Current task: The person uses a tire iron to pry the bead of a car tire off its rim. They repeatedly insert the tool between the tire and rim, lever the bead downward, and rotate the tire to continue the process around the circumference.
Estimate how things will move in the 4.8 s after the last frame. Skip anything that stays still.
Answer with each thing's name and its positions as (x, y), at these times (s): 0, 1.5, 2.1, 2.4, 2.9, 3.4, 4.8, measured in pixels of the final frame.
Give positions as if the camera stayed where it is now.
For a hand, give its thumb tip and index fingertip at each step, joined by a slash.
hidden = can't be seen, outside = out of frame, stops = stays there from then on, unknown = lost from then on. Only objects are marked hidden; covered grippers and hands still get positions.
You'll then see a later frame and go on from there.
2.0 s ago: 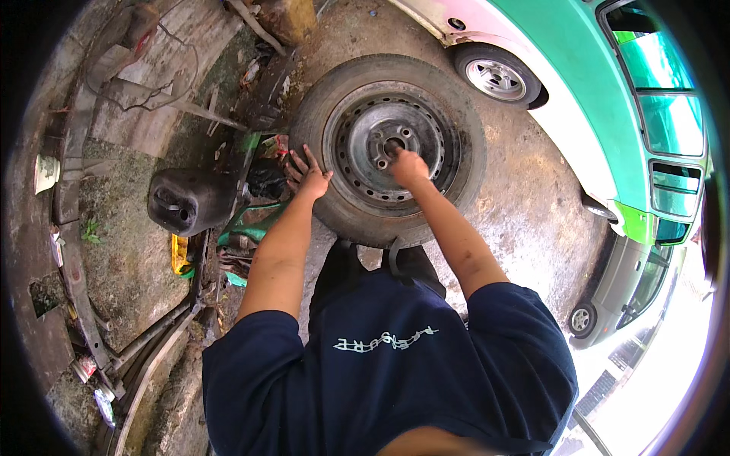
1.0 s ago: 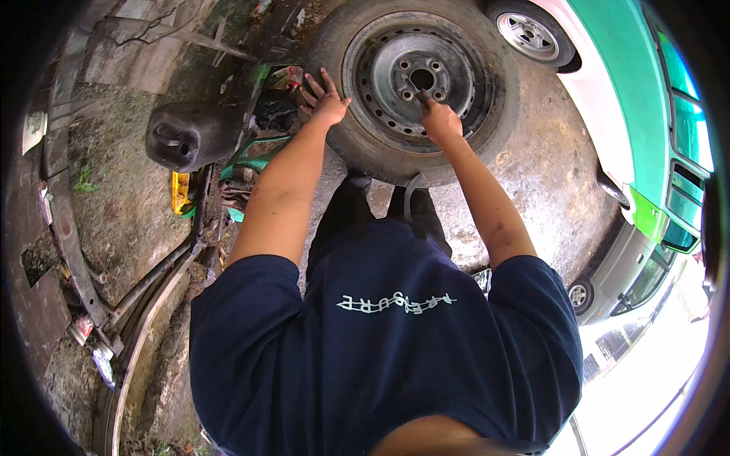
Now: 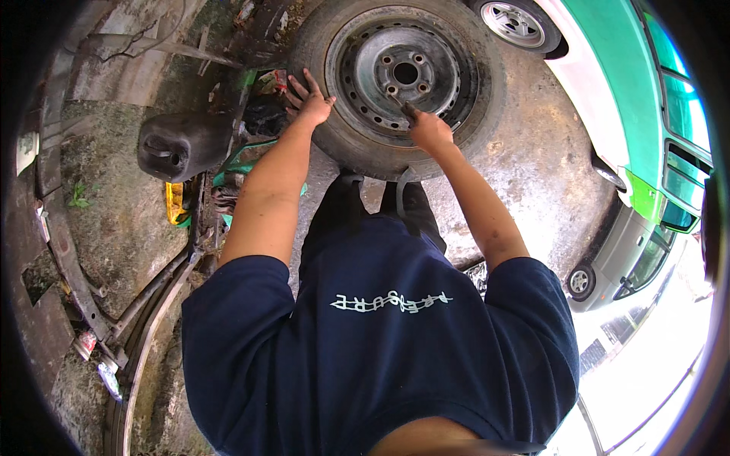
dark metal hand tool: (406, 109) (436, 97) (438, 90) (441, 91) stops
right hand: (415, 123)/(411, 113) (446, 104)/(443, 99) (447, 93)/(442, 85) (452, 93)/(447, 83) (455, 88)/(448, 81) (455, 89)/(451, 83) (460, 98)/(458, 87)

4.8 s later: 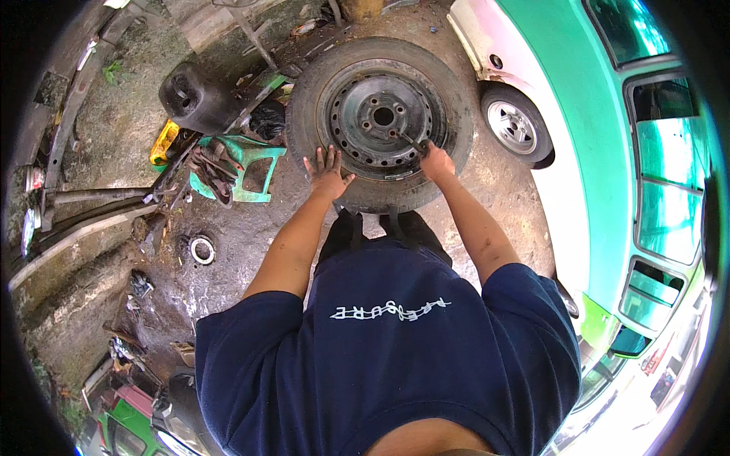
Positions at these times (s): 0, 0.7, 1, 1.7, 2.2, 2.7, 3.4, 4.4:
dark metal hand tool: (415, 146) (422, 135) (412, 147) (416, 148) (406, 148) (406, 147) (406, 151) (408, 124)
left hand: (353, 175)/(337, 151) (349, 180)/(329, 146) (346, 175)/(326, 146) (329, 148)/(318, 111) stops
right hand: (424, 156)/(427, 149) (430, 146)/(429, 142) (418, 158)/(419, 157) (415, 162)/(418, 154) (407, 162)/(410, 157) (405, 161)/(408, 155) (403, 165)/(411, 156) (406, 142)/(414, 130)

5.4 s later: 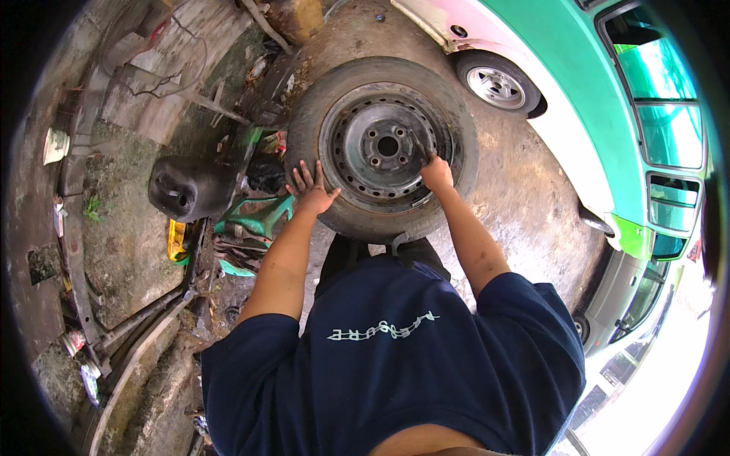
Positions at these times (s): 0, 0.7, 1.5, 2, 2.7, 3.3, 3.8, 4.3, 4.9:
dark metal hand tool: (427, 153) (385, 170) (414, 140) (420, 159) (410, 144) (417, 154) stops
left hand: (338, 190)/(316, 162) (331, 186)/(316, 161) (332, 187)/(317, 162) (332, 188)/(316, 162) (330, 186)/(316, 164) (332, 187)/(315, 163) (327, 174)/(312, 144) unknown
right hand: (421, 164)/(426, 152) (391, 181)/(389, 173) (412, 158)/(415, 140) (421, 177)/(421, 154) (411, 163)/(412, 139) (420, 173)/(418, 149) (423, 175)/(422, 152) stops

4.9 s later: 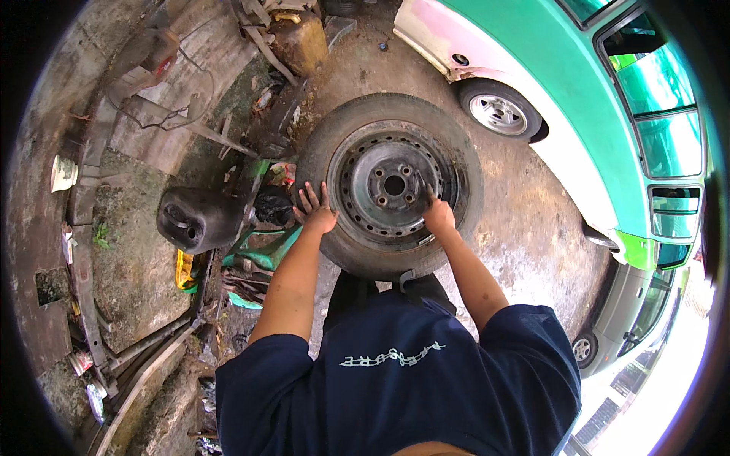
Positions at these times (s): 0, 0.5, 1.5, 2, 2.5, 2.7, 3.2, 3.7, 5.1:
dark metal hand tool: (428, 190) (425, 193) (427, 198) (421, 185) (414, 176) (428, 195) (423, 178) (406, 180) (431, 206)
right hand: (429, 212)/(429, 188) (427, 212)/(427, 187) (428, 217)/(427, 191) (420, 204)/(420, 180) (418, 196)/(415, 173) (428, 209)/(426, 183) (428, 199)/(424, 177) (409, 196)/(405, 181) (428, 226)/(431, 200)

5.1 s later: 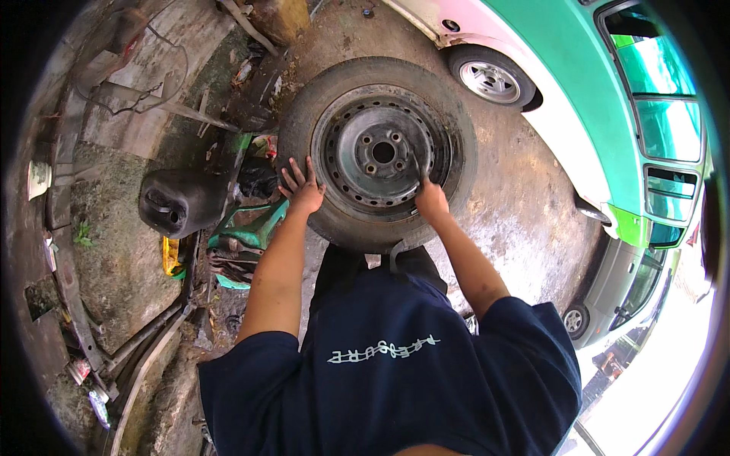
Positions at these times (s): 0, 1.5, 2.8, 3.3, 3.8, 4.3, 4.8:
dark metal hand tool: (422, 173) (416, 159) stops
right hand: (420, 195)/(422, 168) (420, 179)/(421, 155) (419, 185)/(418, 160) (419, 182)/(419, 155) (417, 179)/(418, 153) (417, 178)/(418, 155) (415, 184)/(420, 158)

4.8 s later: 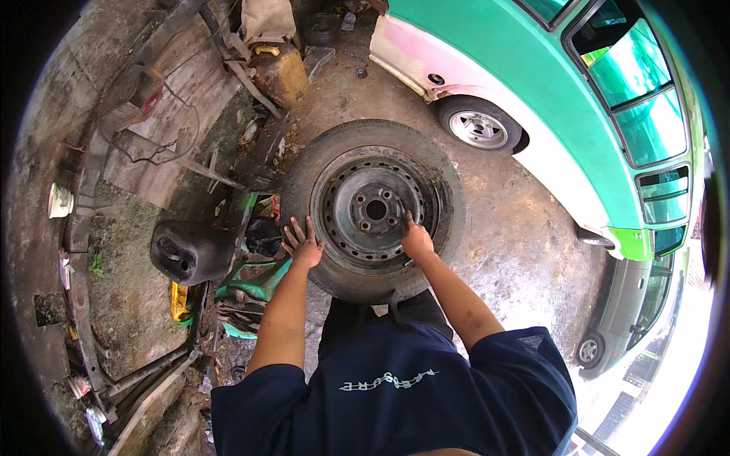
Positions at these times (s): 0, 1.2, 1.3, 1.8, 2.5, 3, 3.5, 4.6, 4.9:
dark metal hand tool: (407, 217) (399, 213) (397, 208) (397, 208) (394, 207) (371, 204) (366, 211) (374, 220) (401, 205)
right hand: (408, 237)/(411, 212) (404, 238)/(403, 214) (403, 231)/(401, 208) (403, 228)/(399, 205) (396, 226)/(393, 208) (382, 223)/(376, 205) (374, 229)/(367, 209) (383, 236)/(375, 216) (405, 224)/(403, 207)

